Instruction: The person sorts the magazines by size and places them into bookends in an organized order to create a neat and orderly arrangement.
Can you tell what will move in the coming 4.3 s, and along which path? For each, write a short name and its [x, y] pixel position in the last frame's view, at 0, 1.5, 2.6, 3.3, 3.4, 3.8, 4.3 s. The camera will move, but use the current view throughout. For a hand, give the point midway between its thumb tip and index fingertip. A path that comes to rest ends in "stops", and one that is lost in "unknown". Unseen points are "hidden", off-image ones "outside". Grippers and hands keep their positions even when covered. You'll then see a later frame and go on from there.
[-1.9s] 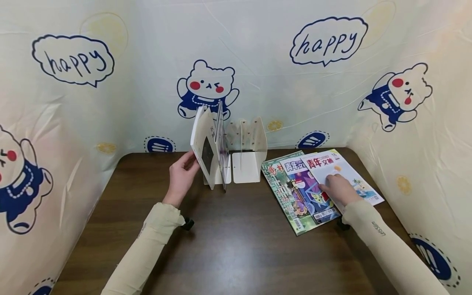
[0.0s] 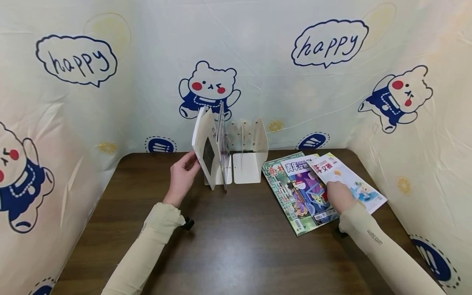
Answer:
white magazine with red title and dark brown back cover: [349, 181] [325, 167] [317, 158] [282, 156] [276, 156] [259, 152] [245, 147]
right hand: [324, 192] [328, 182] [322, 187] [291, 186] [285, 184] [267, 175] [250, 165]

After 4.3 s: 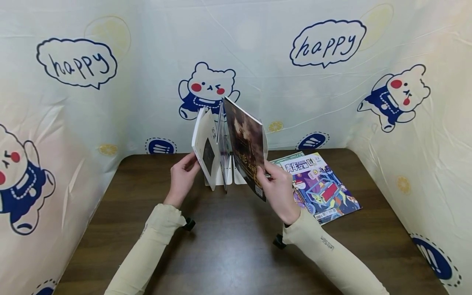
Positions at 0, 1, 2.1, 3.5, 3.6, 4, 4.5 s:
white magazine with red title and dark brown back cover: [245, 147] [232, 143] [226, 147] stops
right hand: [250, 165] [234, 155] [222, 162] [222, 172] [224, 172] [236, 176] [248, 179]

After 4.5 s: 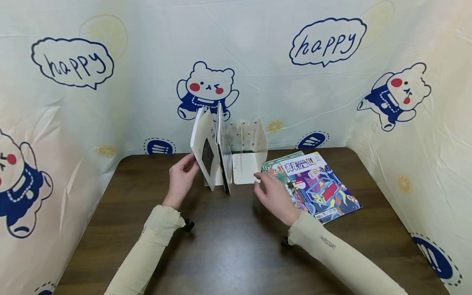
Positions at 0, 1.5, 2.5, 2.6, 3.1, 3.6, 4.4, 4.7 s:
right hand: [247, 179] [291, 184] [292, 190] [292, 192] [291, 195] [295, 194] [299, 194] [299, 192]

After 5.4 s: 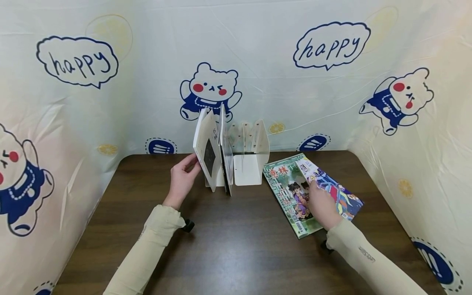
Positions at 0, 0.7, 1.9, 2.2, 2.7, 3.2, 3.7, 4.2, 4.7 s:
purple comic magazine with yellow back cover: [330, 188] [315, 181] [314, 172] [314, 170] [304, 170] [283, 167] [259, 159] [248, 151] [239, 146]
right hand: [304, 192] [311, 188] [320, 186] [321, 190] [314, 195] [292, 189] [268, 174] [254, 163] [245, 157]

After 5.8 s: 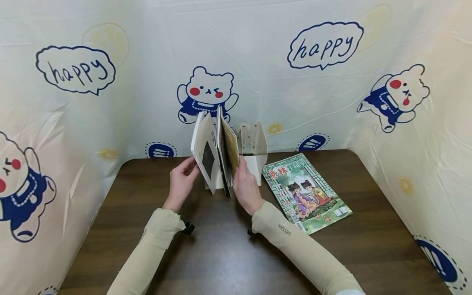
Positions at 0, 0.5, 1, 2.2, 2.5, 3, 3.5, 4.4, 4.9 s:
right hand: [230, 162] [226, 169] [223, 166] [220, 168] [220, 171] [222, 175] [238, 181] [271, 193] [270, 193]

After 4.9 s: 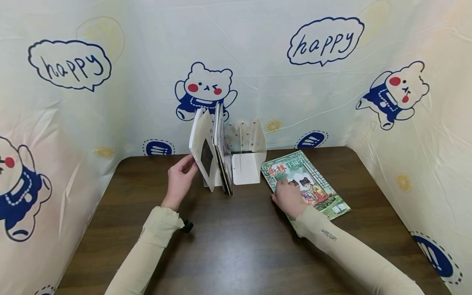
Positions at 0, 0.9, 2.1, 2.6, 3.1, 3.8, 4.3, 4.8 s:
green illustrated magazine: [305, 189] [309, 187] [316, 187] [319, 185] [315, 176] [323, 172] [324, 173] [318, 176]
right hand: [269, 191] [276, 197] [288, 196] [299, 193] [310, 189] [323, 187] [326, 187] [322, 192]

